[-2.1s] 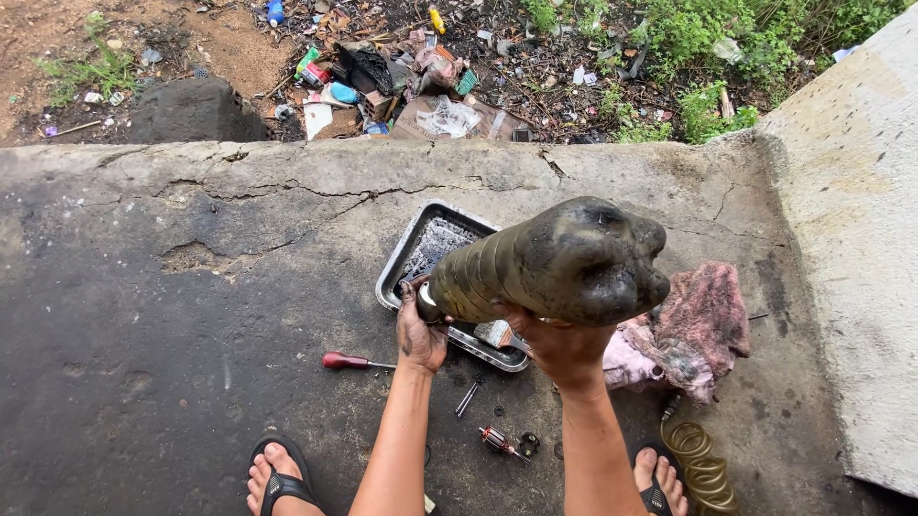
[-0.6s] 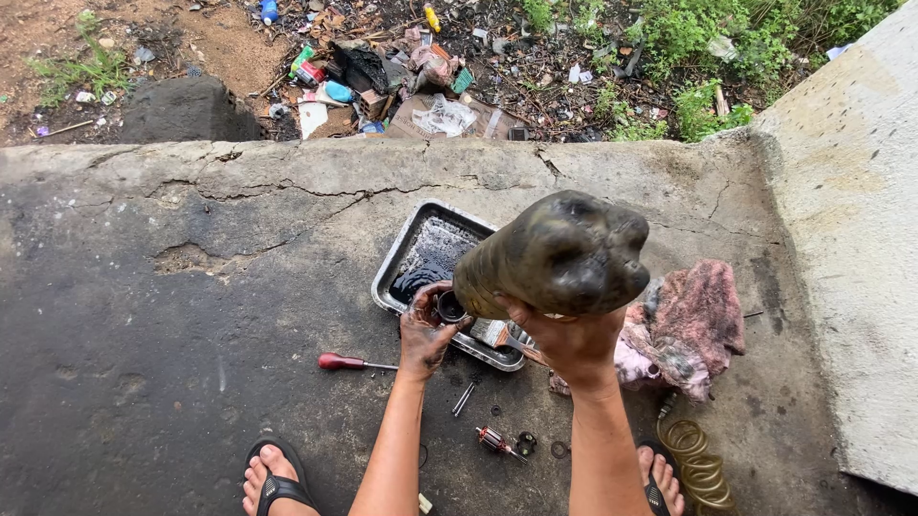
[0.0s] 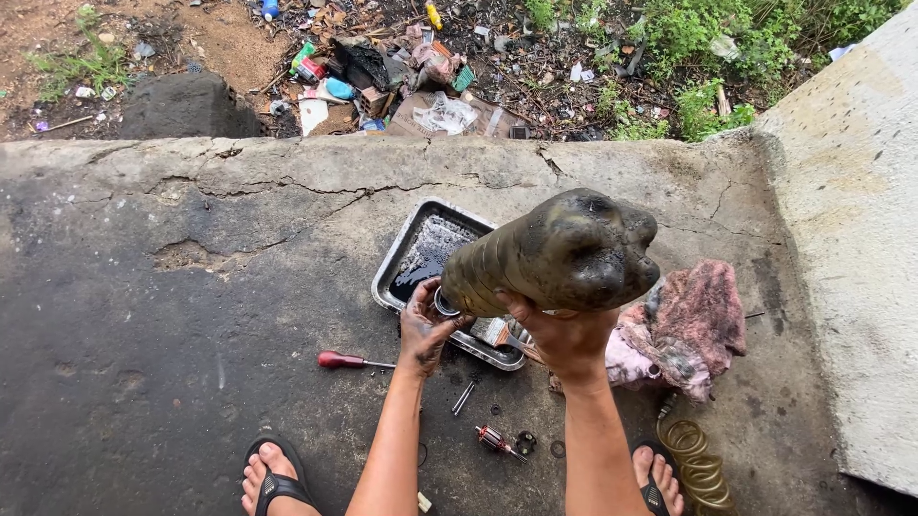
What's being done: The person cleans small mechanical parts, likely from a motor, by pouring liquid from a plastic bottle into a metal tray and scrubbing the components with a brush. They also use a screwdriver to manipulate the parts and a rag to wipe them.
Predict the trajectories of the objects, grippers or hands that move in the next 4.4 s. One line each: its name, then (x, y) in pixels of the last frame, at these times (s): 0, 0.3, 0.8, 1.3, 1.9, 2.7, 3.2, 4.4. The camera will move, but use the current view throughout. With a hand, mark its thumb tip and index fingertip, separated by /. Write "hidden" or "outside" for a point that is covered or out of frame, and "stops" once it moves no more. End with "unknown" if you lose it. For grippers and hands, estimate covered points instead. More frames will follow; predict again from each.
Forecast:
dirty plastic bottle: (548, 258) (539, 261) (537, 253) (579, 251) (581, 257) (623, 273) (610, 271) (610, 271)
cylindrical metal motor housing: (443, 302) (444, 300) (437, 301) (440, 281) (464, 274) (425, 288) (426, 283) (416, 271)
left hand: (470, 317)/(450, 280) (469, 317)/(448, 280) (456, 315)/(438, 282) (457, 298)/(443, 263) (475, 297)/(470, 247) (403, 276)/(440, 267) (419, 281)/(422, 267) (416, 263)/(407, 258)
right hand: (498, 301)/(538, 261) (490, 304)/(520, 267) (497, 296)/(525, 255) (633, 250)/(612, 248) (627, 263)/(591, 252) (629, 283)/(591, 265) (606, 310)/(576, 288) (664, 375)/(719, 385)

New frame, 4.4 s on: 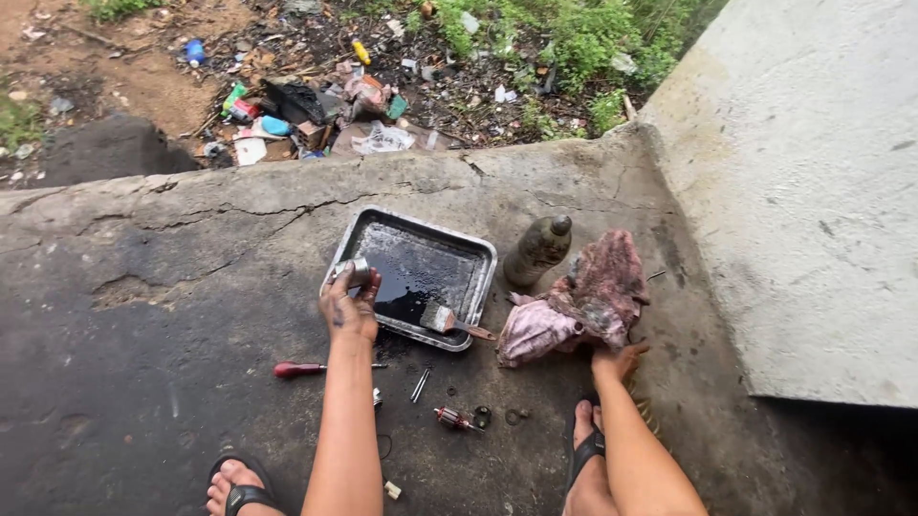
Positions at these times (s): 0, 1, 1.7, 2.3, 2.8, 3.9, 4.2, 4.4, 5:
cylindrical metal motor housing: (353, 272) (247, 327) (226, 345) (232, 349) (240, 343) (222, 347) (228, 350) stops
red air blow gun with coiled hose: hidden (329, 371) (293, 373) (280, 385) (260, 393) (276, 388) (277, 378) (280, 383) (273, 378)
left hand: (351, 265)/(344, 262) (236, 311)/(230, 322) (218, 332)/(206, 341) (206, 337)/(211, 340) (207, 348)/(217, 331) (192, 340)/(205, 344) (197, 338)/(207, 343) (198, 337)/(213, 343) (188, 343)/(212, 342)
right hand: (602, 344)/(650, 346) (347, 401)/(348, 401) (310, 397)/(310, 401) (302, 406)/(311, 409) (285, 419)/(296, 419) (300, 406)/(309, 400) (299, 405)/(309, 406) (303, 405)/(315, 408) (298, 405)/(306, 407)

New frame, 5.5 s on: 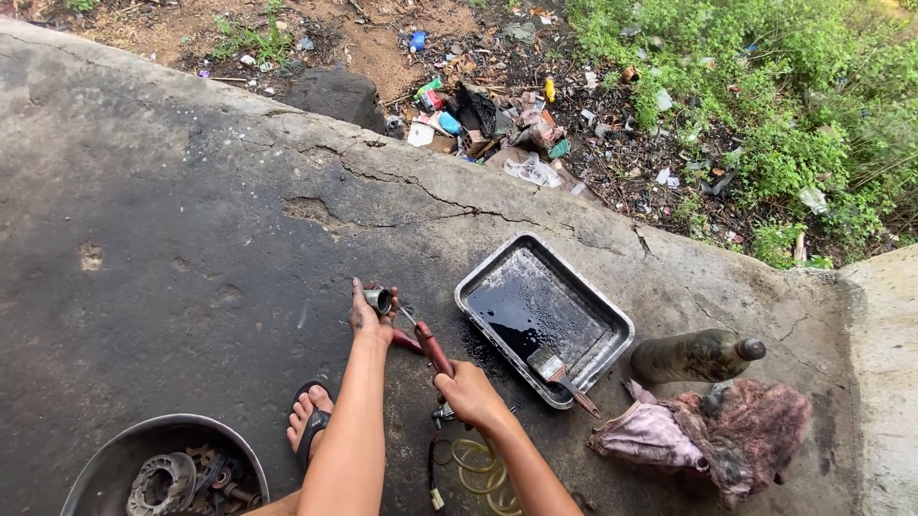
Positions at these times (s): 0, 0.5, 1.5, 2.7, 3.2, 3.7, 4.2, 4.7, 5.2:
dirty plastic bottle: (694, 357) (694, 357) (694, 357) (694, 357) (694, 357) (700, 357) (730, 366) (779, 431) (774, 402)
cylindrical metal motor housing: (379, 300) (384, 306) (381, 306) (584, 421) (595, 431) (599, 434) (594, 435) (573, 424) (587, 402)
red air blow gun with coiled hose: (433, 351) (421, 356) (429, 357) outside outside outside outside outside hidden
left hand: (353, 280)/(372, 287) (364, 291)/(376, 285) (359, 290)/(374, 294) (573, 389)/(595, 396) (581, 404)/(597, 394) (589, 410)/(601, 401) (580, 411)/(592, 399) (559, 399)/(567, 387) (576, 377)/(579, 359)
right hand: (442, 380)/(444, 385) (429, 387)/(431, 389) (435, 389)/(439, 392) outside (795, 503)/(821, 482) (690, 372)/(728, 333) (723, 373)/(777, 322) (784, 429)/(746, 373) (763, 400)/(733, 355)

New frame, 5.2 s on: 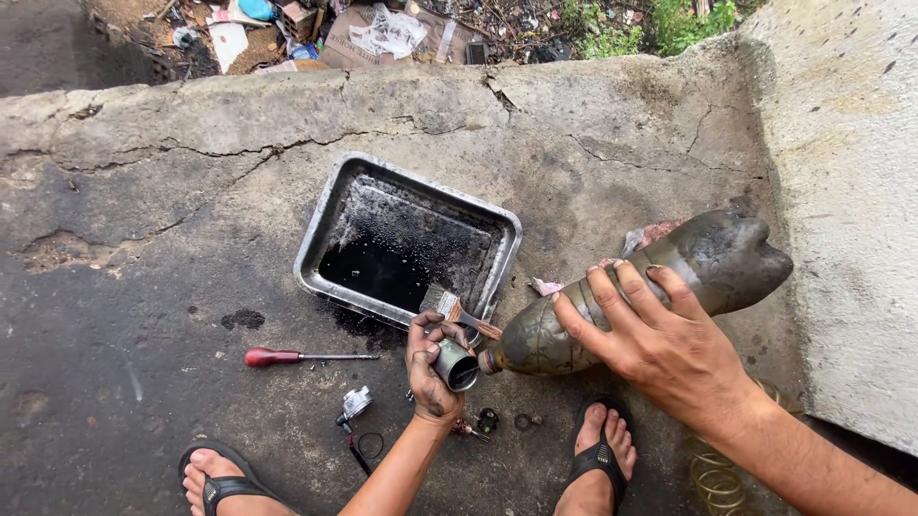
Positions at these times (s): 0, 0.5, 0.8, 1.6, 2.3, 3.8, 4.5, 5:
dirty plastic bottle: (638, 294) (632, 279) (629, 284) (609, 284) (631, 277) (627, 290) (628, 289) (626, 267)
cylindrical metal motor housing: (456, 365) (435, 327) (437, 329) (437, 325) (439, 320) (429, 317) (438, 314) (414, 275)
left hand: (433, 347)/(438, 316) (416, 317)/(409, 280) (414, 314)/(416, 278) (422, 315)/(439, 293) (406, 317)/(416, 292) (404, 294)/(433, 290) (418, 310)/(445, 303) (418, 267)/(400, 252)
right hand: (606, 331)/(562, 291) (590, 309)/(553, 270) (591, 313)/(553, 274) (568, 312)/(540, 267) (592, 299)/(564, 250) (583, 315)/(555, 267) (586, 310)/(564, 259) (617, 286)/(611, 223)

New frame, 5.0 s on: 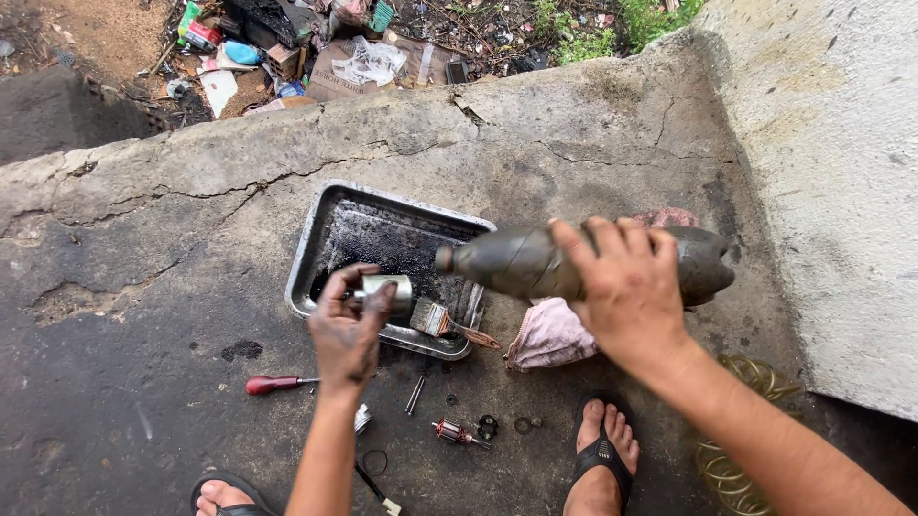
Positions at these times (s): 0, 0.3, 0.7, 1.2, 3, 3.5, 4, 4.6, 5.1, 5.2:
dirty plastic bottle: (588, 264) (625, 178) (562, 206) (552, 216) stops
cylindrical metal motor housing: (386, 294) (390, 284) (376, 285) (354, 324) (289, 331) (264, 333) (229, 352) (221, 370) (220, 384) (215, 385)
red air blow gun with coiled hose: hidden (693, 394) hidden hidden (706, 402) (524, 409) (258, 419) (212, 442) (211, 433) (217, 432)
left hand: (387, 286)/(371, 273) (395, 279)/(388, 263) (387, 274)/(367, 267) (331, 302)/(363, 300) (250, 322)/(272, 302) (228, 333)/(254, 311) (187, 354)/(208, 336) (171, 379)/(203, 356) (175, 376)/(195, 368) (172, 378)/(190, 370)
right hand: (580, 282)/(561, 222) (577, 229)/(637, 159) (533, 236)/(582, 173) (662, 335)/(683, 317) (727, 410)/(729, 401) unknown

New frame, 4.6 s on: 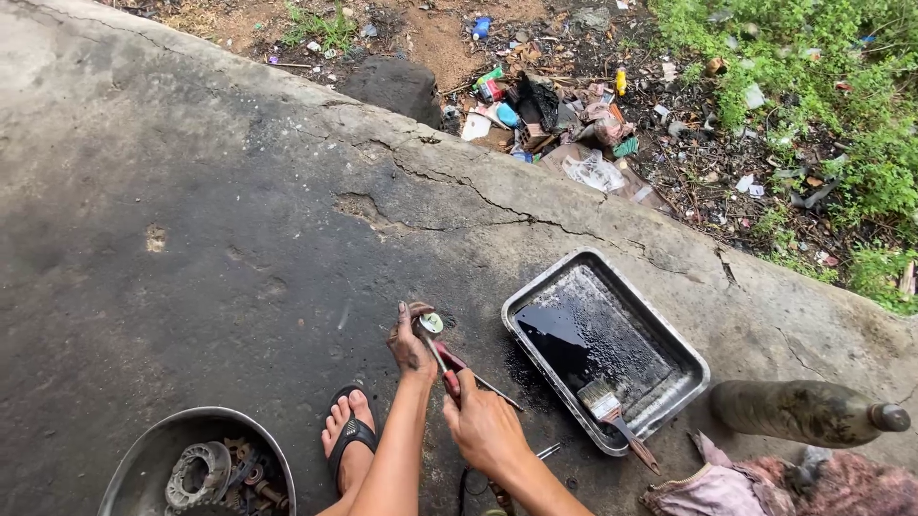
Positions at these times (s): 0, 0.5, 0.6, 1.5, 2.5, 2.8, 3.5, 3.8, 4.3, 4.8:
cylindrical metal motor housing: (429, 325) (427, 335) (422, 334) (404, 328) (421, 335) (421, 332) (555, 413) (625, 502) outside outside
red air blow gun with coiled hose: (450, 380) (467, 375) (471, 378) (453, 392) (467, 381) (465, 380) (699, 462) outside outside outside
left hand: (398, 306)/(424, 306) (407, 307)/(420, 311) (403, 307)/(416, 310) (379, 318)/(402, 314) (393, 320)/(419, 318) (397, 316)/(418, 317) (530, 387)/(567, 401) (606, 471)/(635, 481) (637, 503)/outside (634, 510)/outside
right hand: (447, 399)/(462, 386) (459, 388)/(476, 384) (463, 389)/(478, 389) (449, 405)/(459, 393) (461, 396)/(472, 385) (460, 394)/(473, 387) (682, 472)/(672, 453) outside outside outside

